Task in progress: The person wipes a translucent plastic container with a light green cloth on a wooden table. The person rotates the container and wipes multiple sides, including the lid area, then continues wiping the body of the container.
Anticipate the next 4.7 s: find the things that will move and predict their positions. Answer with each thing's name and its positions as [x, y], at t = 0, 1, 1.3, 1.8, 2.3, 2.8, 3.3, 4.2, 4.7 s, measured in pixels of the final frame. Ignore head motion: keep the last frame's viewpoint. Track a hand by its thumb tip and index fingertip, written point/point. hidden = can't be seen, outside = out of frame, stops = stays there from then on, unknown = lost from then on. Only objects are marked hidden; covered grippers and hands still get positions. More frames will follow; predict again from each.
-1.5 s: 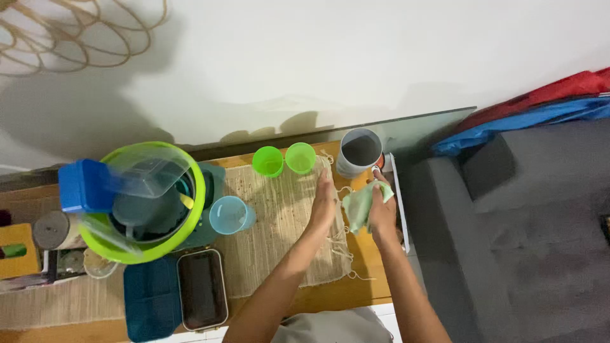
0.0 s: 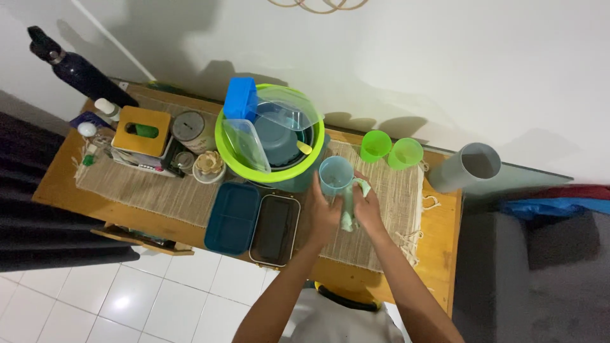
translucent blue plastic cup: [335, 178] [325, 181] [328, 181] [343, 180] [357, 182] [357, 175] [356, 175] [353, 176] [354, 179]
light green cloth: [354, 204] [378, 173] [349, 179] [367, 183] [378, 187] [377, 182] [376, 188] [373, 192] [372, 195]
left hand: [340, 197]/[315, 173] [338, 186]/[311, 172] [337, 176]/[325, 164] [350, 179]/[337, 162] [357, 174]/[346, 156] [353, 175]/[341, 159] [352, 178]/[342, 159] [352, 181]/[335, 164] [353, 189]/[338, 165]
right hand: [357, 183]/[354, 172] [378, 186]/[375, 158] [347, 216]/[342, 187] [364, 192]/[371, 167] [387, 187]/[385, 158] [388, 187]/[385, 159] [382, 193]/[381, 165] [382, 196]/[381, 168] [381, 201]/[379, 173]

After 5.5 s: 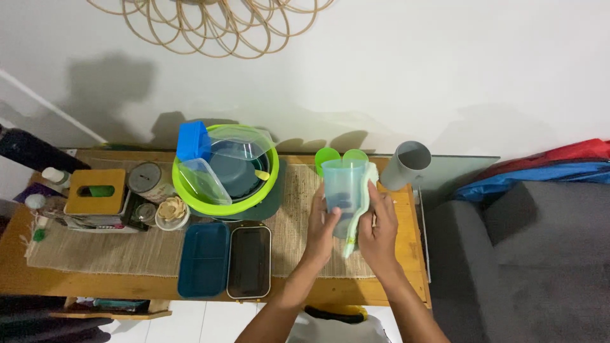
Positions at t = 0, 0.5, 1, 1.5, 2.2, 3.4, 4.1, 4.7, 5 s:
left hand: [338, 204]/[324, 182] [334, 205]/[325, 183] [335, 204]/[328, 184] [333, 203]/[327, 185] [347, 207]/[336, 185] [337, 199]/[328, 181] [344, 206]/[333, 186] [336, 199]/[328, 180] [344, 205]/[333, 184]

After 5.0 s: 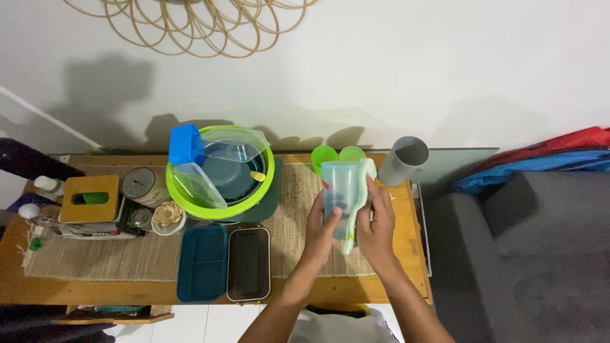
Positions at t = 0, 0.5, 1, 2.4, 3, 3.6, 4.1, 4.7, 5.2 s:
left hand: [340, 207]/[329, 185] [335, 204]/[321, 181] [327, 205]/[322, 182] [327, 203]/[319, 180] [336, 209]/[319, 185] [344, 216]/[329, 191] [344, 215]/[336, 194] [341, 209]/[327, 186] [341, 207]/[331, 183]
right hand: [369, 203]/[369, 173] [366, 206]/[365, 175] [366, 207]/[366, 178] [363, 208]/[360, 179] [358, 216]/[356, 190] [366, 213]/[365, 186] [375, 210]/[370, 184] [368, 200]/[368, 178] [368, 199]/[368, 176]

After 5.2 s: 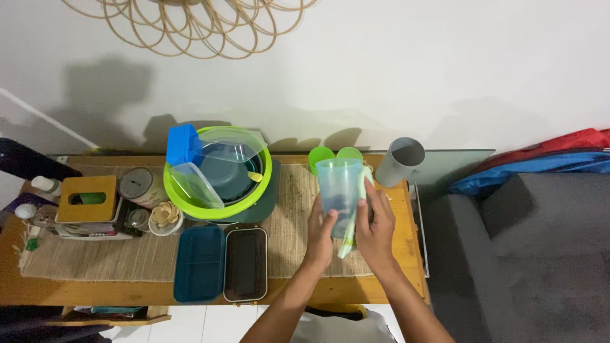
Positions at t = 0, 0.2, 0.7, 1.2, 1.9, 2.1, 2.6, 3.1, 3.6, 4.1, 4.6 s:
left hand: [338, 207]/[328, 184] [343, 205]/[328, 181] [344, 206]/[330, 184] [341, 207]/[330, 187] [335, 199]/[322, 176] [343, 203]/[329, 181] [341, 206]/[330, 185] [346, 209]/[331, 184] [341, 211]/[328, 188] [336, 209]/[324, 186] [330, 210]/[317, 189]
right hand: [365, 200]/[365, 177] [355, 206]/[355, 185] [362, 206]/[360, 182] [361, 203]/[359, 181] [369, 199]/[366, 175] [361, 204]/[358, 177] [365, 200]/[363, 174] [370, 202]/[372, 174] [368, 207]/[367, 179] [368, 208]/[373, 180] [368, 214]/[365, 184]

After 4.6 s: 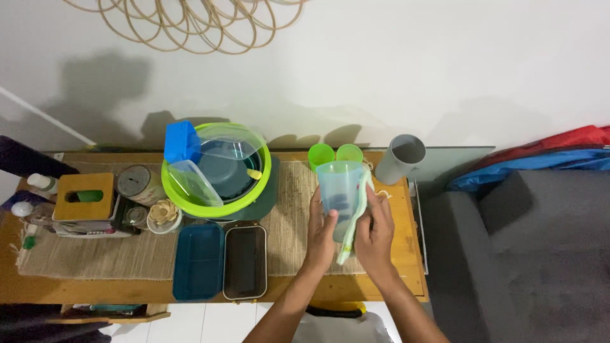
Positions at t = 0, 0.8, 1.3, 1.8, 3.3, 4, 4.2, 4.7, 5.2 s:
translucent blue plastic cup: [340, 198] [344, 196] [345, 190] [337, 185] [331, 193] [336, 194] [334, 190] [326, 188] [327, 192]
light green cloth: [359, 211] [362, 205] [362, 198] [354, 195] [349, 205] [353, 202] [351, 203] [346, 205] [346, 207]
left hand: [332, 206]/[318, 185] [349, 209]/[332, 185] [345, 203]/[331, 178] [334, 194]/[319, 173] [333, 199]/[320, 178] [337, 202]/[324, 182] [331, 196]/[322, 175] [325, 197]/[314, 174] [320, 195]/[311, 172]
right hand: [370, 210]/[368, 180] [374, 205]/[373, 177] [372, 196]/[375, 168] [364, 192]/[365, 165] [359, 206]/[355, 180] [363, 201]/[362, 173] [361, 203]/[360, 177] [356, 204]/[353, 178] [356, 207]/[353, 180]

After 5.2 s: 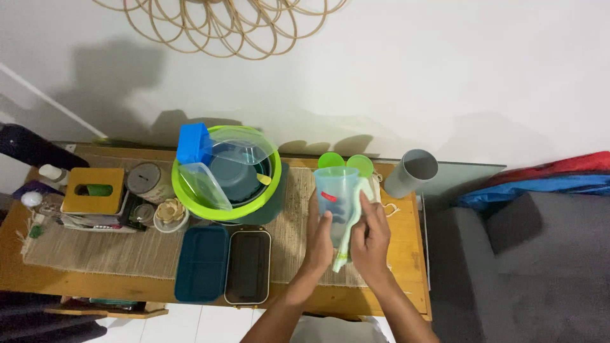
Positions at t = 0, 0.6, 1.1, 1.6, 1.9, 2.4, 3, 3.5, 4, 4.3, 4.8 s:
left hand: [330, 206]/[320, 181] [342, 212]/[321, 186] [346, 217]/[322, 188] [344, 217]/[322, 189] [333, 212]/[317, 185] [339, 218]/[322, 187] [345, 221]/[323, 193] [347, 225]/[328, 196] [344, 218]/[327, 191] stops
right hand: [365, 219]/[363, 191] [364, 217]/[363, 189] [365, 217]/[365, 189] [367, 217]/[367, 190] [363, 220]/[363, 194] [361, 218]/[365, 192] [366, 217]/[368, 191] [372, 219]/[373, 193] [377, 217]/[379, 188] [368, 223]/[369, 196] [369, 219]/[369, 192]

